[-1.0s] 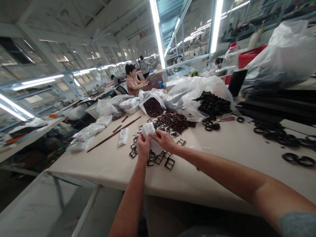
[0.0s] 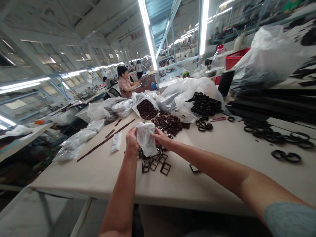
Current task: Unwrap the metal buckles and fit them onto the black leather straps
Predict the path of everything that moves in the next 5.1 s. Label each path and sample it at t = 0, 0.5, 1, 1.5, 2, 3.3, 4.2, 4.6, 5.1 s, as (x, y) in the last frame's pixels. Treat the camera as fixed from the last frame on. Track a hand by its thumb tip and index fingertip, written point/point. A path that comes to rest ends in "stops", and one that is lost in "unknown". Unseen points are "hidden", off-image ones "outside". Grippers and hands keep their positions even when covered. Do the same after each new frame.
white paper buckle wrapper: (146, 138) (143, 132) (140, 124) (144, 120) (134, 117) (91, 162) (92, 167) (80, 182) (85, 174)
white paper buckle wrapper: (116, 142) (116, 142) (116, 142) (116, 142) (116, 142) (116, 142) (116, 142) (116, 139) (126, 136)
small white tissue scrap: hidden hidden hidden hidden hidden (138, 137) (111, 156) (104, 160) (108, 158)
right hand: (150, 134)/(150, 131) (149, 117)/(149, 117) (136, 111)/(140, 114) (134, 105)/(138, 108) (131, 100)/(134, 104) (137, 135)/(137, 135) (101, 145)/(107, 149) (113, 151)/(116, 144) (129, 134)/(127, 134)

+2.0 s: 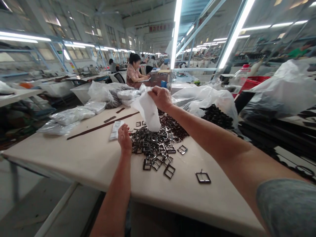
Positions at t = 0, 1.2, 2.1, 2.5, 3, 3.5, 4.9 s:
white paper buckle wrapper: (148, 109) (87, 146) (89, 151) (73, 166) (80, 158) (85, 151) (128, 148)
white paper buckle wrapper: (116, 130) (116, 130) (116, 130) (117, 127) (129, 127) (149, 141) (147, 137)
small white tissue scrap: hidden (143, 132) (111, 144) (103, 147) (108, 146) (112, 145) hidden
left hand: (125, 127)/(126, 126) (104, 143)/(103, 143) (103, 139)/(102, 137) (95, 145)/(91, 142) (100, 140)/(94, 140) (106, 139)/(101, 137) (136, 145)/(133, 140)
right hand: (149, 91)/(152, 96) (142, 129)/(143, 129) (104, 130)/(108, 136) (112, 140)/(115, 133) (135, 126)/(131, 125) (155, 144)/(149, 135) (147, 133)/(149, 133)

